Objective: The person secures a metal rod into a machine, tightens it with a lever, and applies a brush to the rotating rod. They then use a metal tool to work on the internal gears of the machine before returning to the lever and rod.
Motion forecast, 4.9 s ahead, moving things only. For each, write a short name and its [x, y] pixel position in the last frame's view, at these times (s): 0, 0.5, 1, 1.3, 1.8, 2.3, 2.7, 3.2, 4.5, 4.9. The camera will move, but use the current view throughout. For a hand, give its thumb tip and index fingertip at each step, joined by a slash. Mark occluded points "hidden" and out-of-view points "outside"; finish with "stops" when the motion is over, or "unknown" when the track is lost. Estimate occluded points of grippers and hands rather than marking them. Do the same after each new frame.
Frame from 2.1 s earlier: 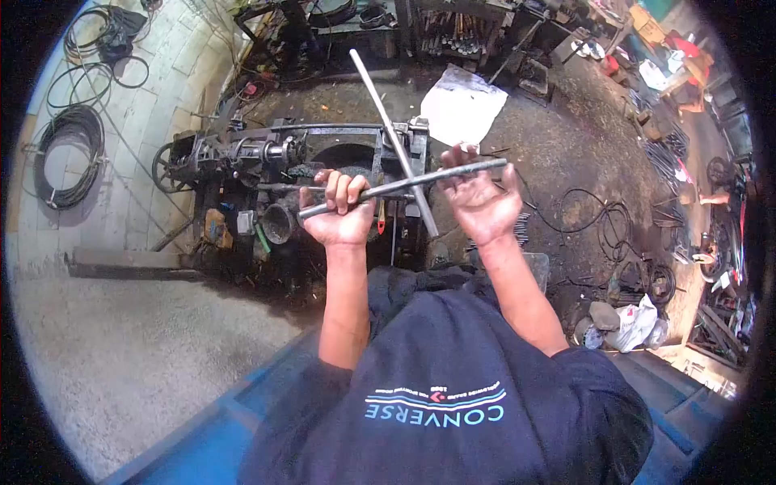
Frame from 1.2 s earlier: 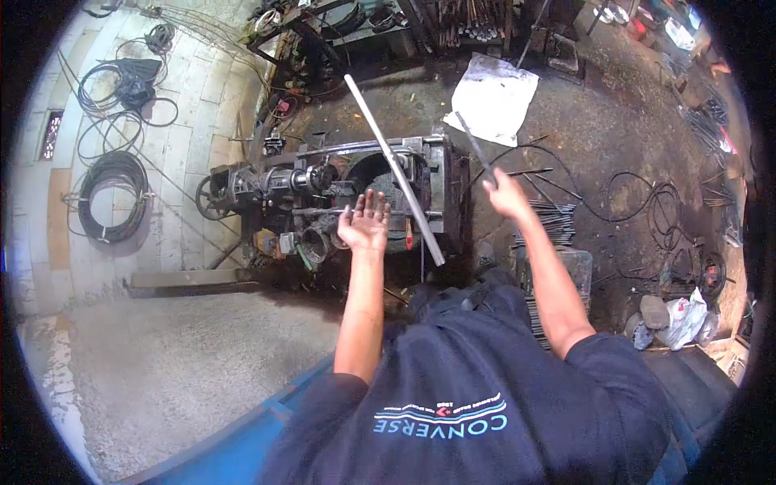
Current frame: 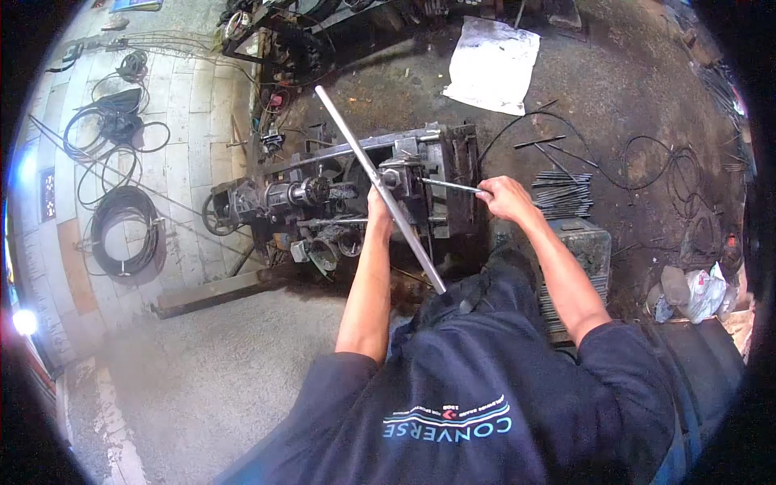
short steel rod: [458, 187] [457, 184] [439, 177] [426, 175] [393, 178] [390, 177] [389, 178] [390, 177] [387, 177] [381, 181]
long steel T-handle lever: [382, 188] [382, 188] [382, 188] [382, 188] [367, 182] [371, 180] [380, 184] [385, 175] [372, 193] [382, 183]
left hand: [380, 178]/[390, 178] [380, 173]/[390, 174] [375, 180]/[386, 177] [370, 181]/[370, 173] [369, 180]/[369, 173] [365, 179]/[365, 172] [363, 180]/[362, 174] [364, 179]/[363, 174] [362, 180]/[362, 175] [357, 185]/[356, 180]
right hand: [481, 194]/[480, 191] [477, 189]/[478, 184] [452, 178]/[453, 173] [431, 176]/[436, 169] [370, 188]/[340, 177] [373, 186]/[347, 179] [383, 193]/[360, 174] [371, 189]/[392, 180] [359, 197]/[381, 197] [376, 195]/[395, 189]

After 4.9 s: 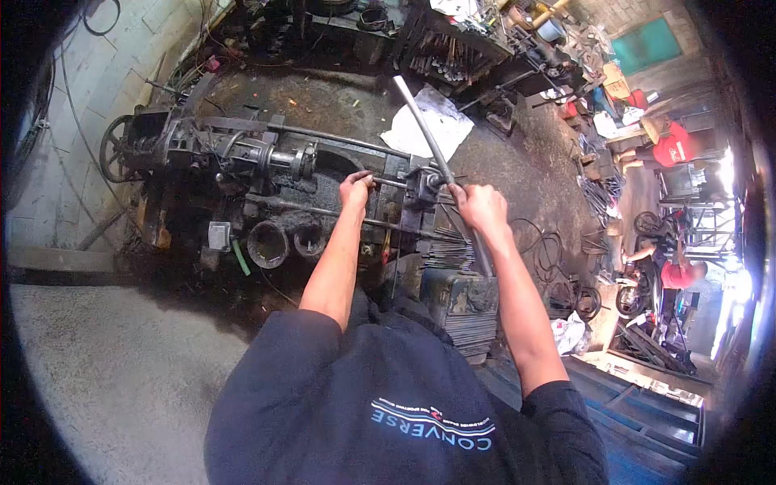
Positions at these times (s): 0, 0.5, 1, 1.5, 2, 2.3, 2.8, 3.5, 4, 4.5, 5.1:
left hand: [370, 177]/[368, 172] [371, 176]/[368, 171] [363, 174]/[370, 170] [373, 169]/[370, 171] [386, 180]/[374, 174] [390, 177]/[374, 170] [341, 131]/[338, 126] [400, 112]/[386, 115] [407, 121]/[394, 119] [393, 122]/[379, 117] [401, 112]/[389, 106]
right hand: [456, 189]/[466, 191] [458, 190]/[457, 168] [450, 180]/[463, 172] [450, 182]/[462, 181] [469, 198]/[487, 197] [468, 204]/[487, 207] [510, 209]/[513, 217] [532, 220]/[522, 219] [538, 230]/[525, 227] [540, 238]/[521, 235] [527, 247]/[515, 250]

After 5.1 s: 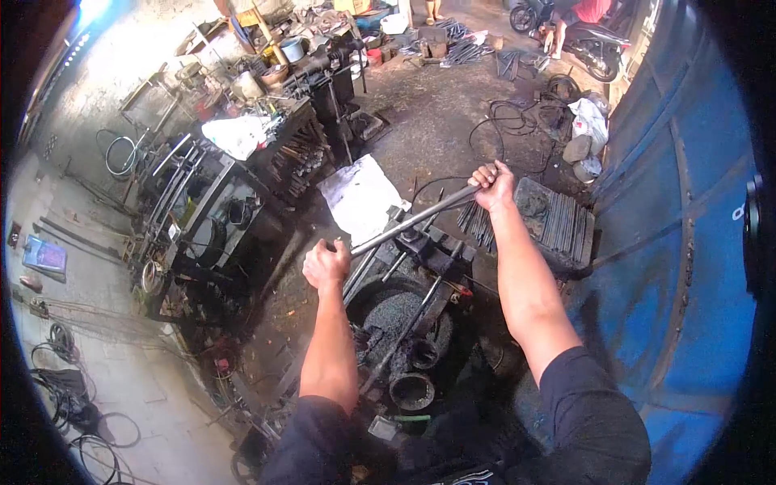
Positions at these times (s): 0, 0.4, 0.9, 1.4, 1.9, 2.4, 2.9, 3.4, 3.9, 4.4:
left hand: [336, 241]/[327, 248] [335, 237]/[328, 247] [335, 233]/[324, 234] [333, 223]/[328, 226] [333, 219]/[327, 228] [335, 217]/[328, 223] [341, 215]/[334, 226] [386, 266]/[359, 266] [458, 330]/[450, 334] [438, 356]/[432, 362]
right hand: [496, 159]/[496, 173] [501, 167]/[500, 179] [505, 174]/[503, 185] [513, 187]/[508, 196] [510, 189]/[506, 196] [506, 181]/[505, 190] [501, 173]/[502, 180] [495, 175]/[502, 179] [485, 148]/[492, 156] [473, 198]/[474, 188]

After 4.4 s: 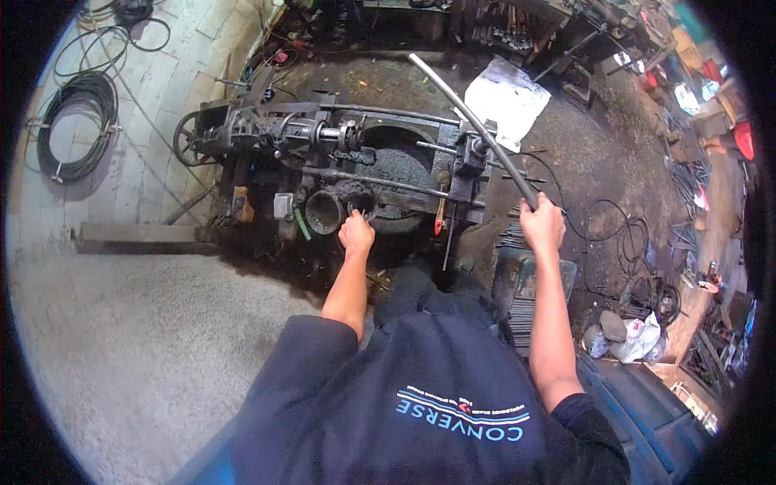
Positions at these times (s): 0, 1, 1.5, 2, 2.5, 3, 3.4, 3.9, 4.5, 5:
small thin metal tool: [352, 209] [366, 208] [409, 139] [423, 140] stops
left hand: [365, 223]/[357, 219] [363, 214]/[356, 213] [402, 140]/[398, 139] [415, 139]/[414, 135] stops

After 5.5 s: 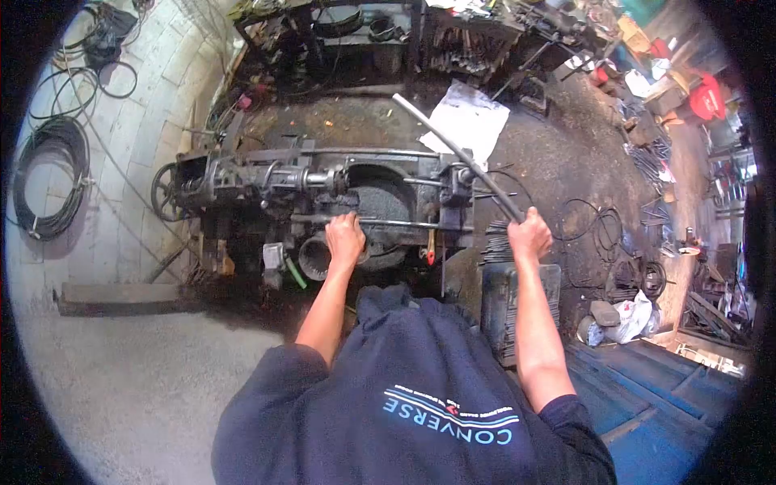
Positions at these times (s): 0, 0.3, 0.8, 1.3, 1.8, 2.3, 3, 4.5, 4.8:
long steel T-handle lever: [469, 161] [470, 162] [468, 165] [468, 165] [477, 169] stops
red-handled paintbrush: [430, 249] [430, 249] [431, 242] [427, 242] [392, 254] [424, 201] [418, 193] [408, 187] [402, 188]
small thin metal tool: [356, 218] [354, 245] hidden hidden hidden hidden hidden hidden hidden
left hand: [358, 218]/[356, 217] [351, 247]/[347, 245] [432, 253]/[425, 246] [426, 250]/[417, 240] [401, 268]/[398, 269] [434, 211]/[425, 210] [425, 204]/[419, 205] [422, 202]/[414, 198] [411, 204]/[403, 201]

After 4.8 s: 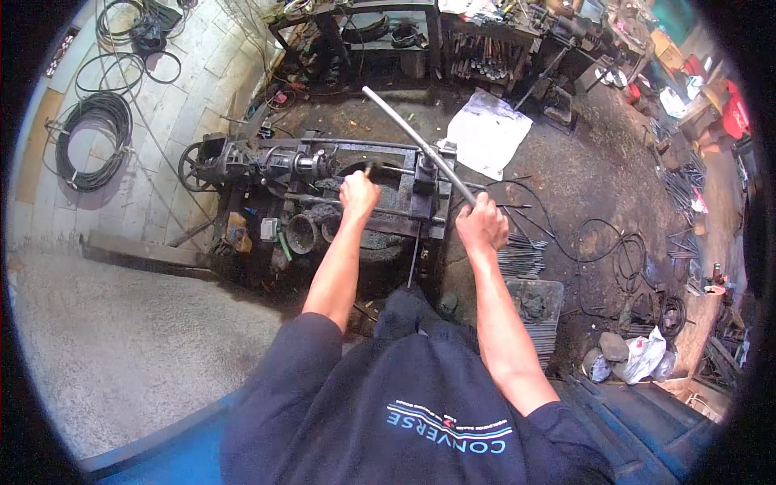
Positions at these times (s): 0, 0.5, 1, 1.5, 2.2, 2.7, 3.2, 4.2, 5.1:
red-handled paintbrush: [367, 171] [370, 172] [381, 185] [373, 182] [373, 180] [387, 191] [369, 185] [373, 177] [405, 228]
left hand: [367, 183]/[364, 181] [371, 180]/[368, 183] [381, 197]/[377, 198] [375, 193]/[371, 195] [371, 189]/[369, 189] [385, 199]/[392, 201] [366, 192]/[376, 193] [370, 186]/[377, 189] [405, 244]/[398, 225]

